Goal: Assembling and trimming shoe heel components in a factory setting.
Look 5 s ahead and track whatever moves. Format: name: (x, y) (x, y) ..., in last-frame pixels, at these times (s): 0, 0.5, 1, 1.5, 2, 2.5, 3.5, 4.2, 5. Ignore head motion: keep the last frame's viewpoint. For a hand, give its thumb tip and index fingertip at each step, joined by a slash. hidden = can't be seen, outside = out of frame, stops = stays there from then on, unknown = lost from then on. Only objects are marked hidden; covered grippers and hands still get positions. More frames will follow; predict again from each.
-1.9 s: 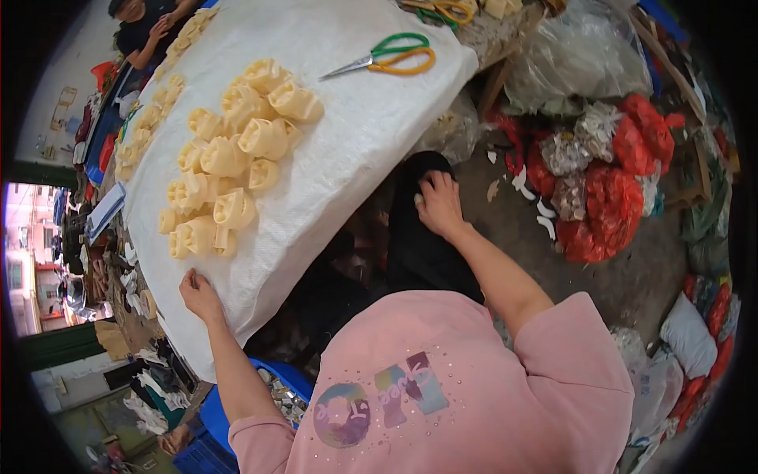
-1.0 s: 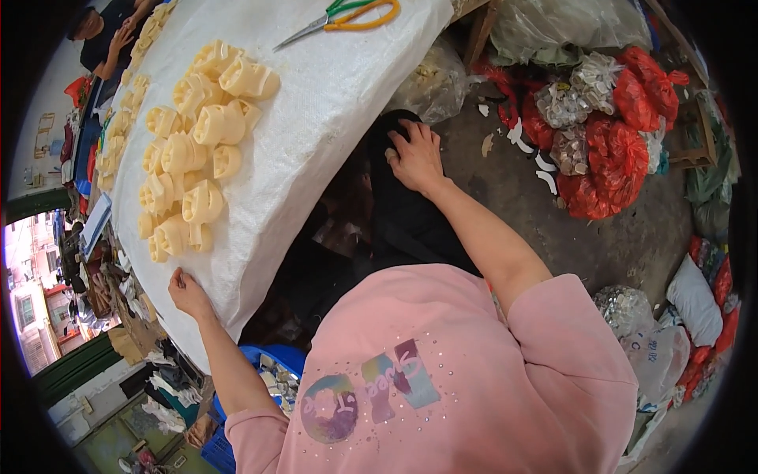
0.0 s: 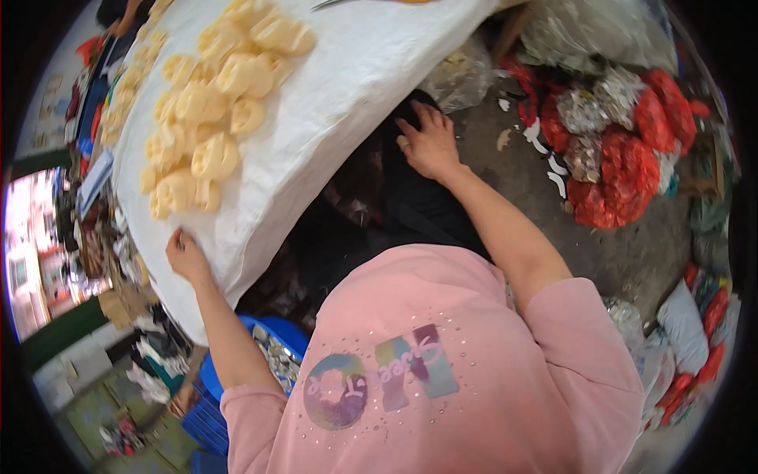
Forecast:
left hand: (183, 235)/(178, 229) (187, 235)/(184, 229) (188, 233)/(185, 226) (195, 229)/(186, 221) (205, 222)/(191, 216) (211, 217)/(194, 211) stops
right hand: (401, 139)/(398, 119) (375, 247)/(364, 241) (403, 200)/(396, 192) (411, 161)/(394, 141) (369, 33)/(365, 23) (394, 36)/(386, 24) (387, 38)/(378, 30) (373, 40)/(367, 32) (360, 55)/(352, 44)

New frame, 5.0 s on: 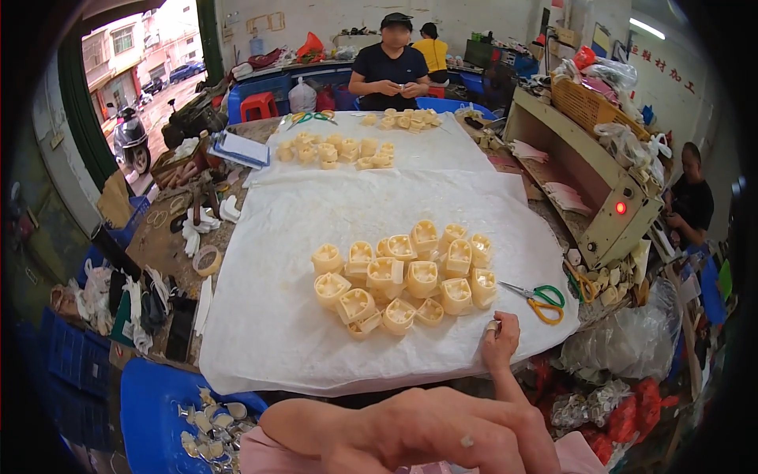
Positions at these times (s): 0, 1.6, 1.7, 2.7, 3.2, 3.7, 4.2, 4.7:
left hand: outside (430, 282)/(447, 345) (439, 294)/(451, 343) (426, 334)/(450, 320) (494, 397)/(517, 389) (487, 384)/(500, 374) (477, 384)/(486, 375) (476, 384)/(484, 376)
right hand: (494, 326)/(496, 317) (489, 330)/(490, 324) (489, 330)/(490, 324) (488, 331)/(489, 323) (556, 328)/(559, 320) (539, 331)/(540, 325) (530, 333)/(530, 329) (524, 336)/(524, 330)

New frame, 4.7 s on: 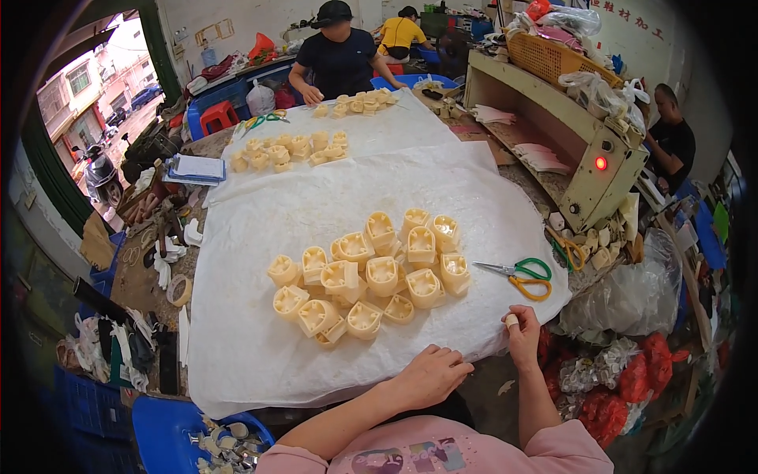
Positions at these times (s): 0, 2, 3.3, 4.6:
left hand: (460, 380)/(469, 369) (451, 380)/(459, 370) (449, 382)/(458, 370) (438, 382)/(451, 370)
right hand: (510, 316)/(510, 309) (506, 320)/(507, 311) (504, 318)/(505, 312) (496, 322)/(501, 312)

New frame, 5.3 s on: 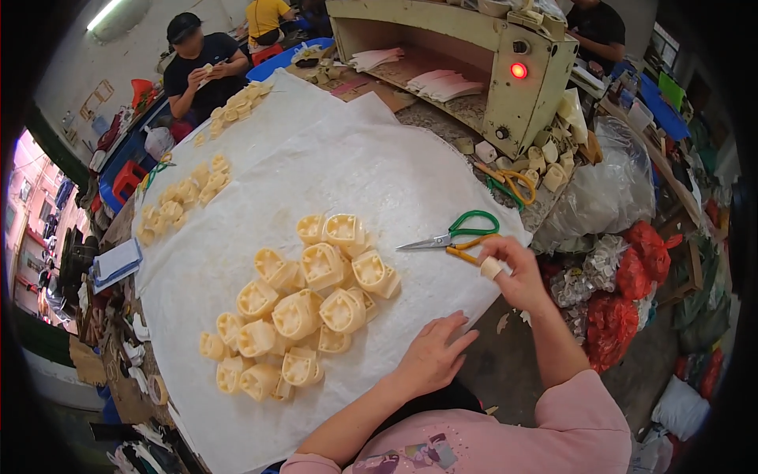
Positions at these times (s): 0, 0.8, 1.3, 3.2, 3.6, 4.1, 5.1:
stack of white strips: (444, 83) (438, 84) (443, 85) (449, 121) (360, 350) (299, 421) (303, 425)
left hand: (461, 357)/(478, 330) (480, 348)/(493, 319) (484, 346)/(495, 320) (476, 322)/(484, 305) (370, 361)/(374, 312) (307, 402)/(302, 382) (282, 419)/(286, 395)
right hand: (484, 262)/(483, 245) (422, 88)/(427, 67) (418, 88)/(419, 69) (489, 103)/(475, 100) (440, 330)/(420, 316) (360, 426)/(330, 394) (354, 419)/(325, 409)

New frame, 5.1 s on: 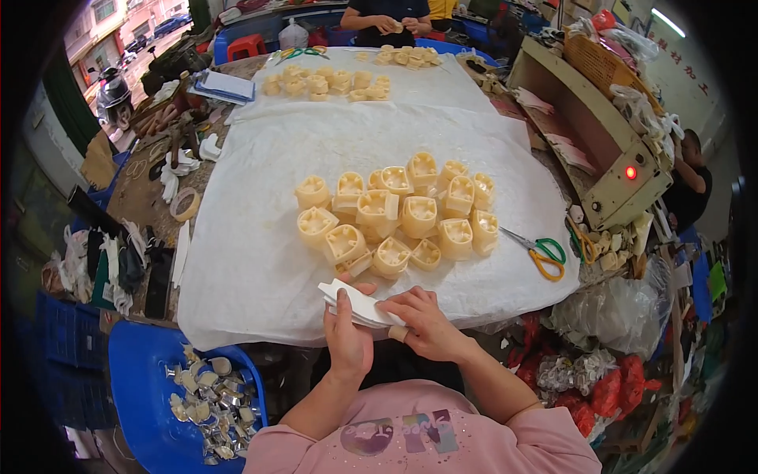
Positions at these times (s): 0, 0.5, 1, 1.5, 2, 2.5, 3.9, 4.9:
stack of white strips: (360, 306) (329, 300) (331, 298) (339, 303) (335, 306) (331, 304) (331, 303) (336, 299)
left hand: (334, 292)/(348, 276) (276, 288)/(307, 270) (315, 320)/(300, 283) (324, 320)/(318, 292) (327, 321)/(321, 294) (323, 320)/(317, 294) (323, 318)/(319, 293) (326, 314)/(321, 288)
right hand: (393, 334)/(379, 307) (372, 322)/(352, 302) (372, 315)/(359, 301) (374, 315)/(361, 300) (376, 316)/(357, 296) (370, 315)/(355, 298) (367, 313)/(357, 297) (375, 307)/(358, 293)

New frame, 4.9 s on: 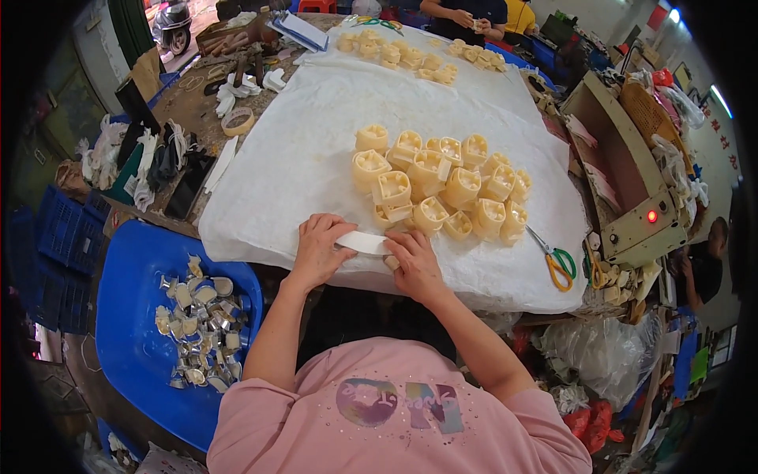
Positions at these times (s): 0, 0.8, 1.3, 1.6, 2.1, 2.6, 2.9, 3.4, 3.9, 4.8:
left hand: (350, 256)/(353, 229) (347, 256)/(352, 230) (405, 289)/(414, 273) (588, 407)/(584, 447) (549, 410)/(559, 455) (497, 311)/(516, 322) (502, 256)/(547, 278) (454, 81)/(483, 122) unknown
right hand: (397, 263)/(387, 244) (392, 263)/(385, 244) (394, 269)/(385, 248) (397, 265)/(389, 247) (394, 268)/(387, 250) (389, 270)/(386, 252) (392, 272)/(388, 253) (388, 271)/(382, 250) (391, 274)/(385, 254) (366, 262)/(369, 250)

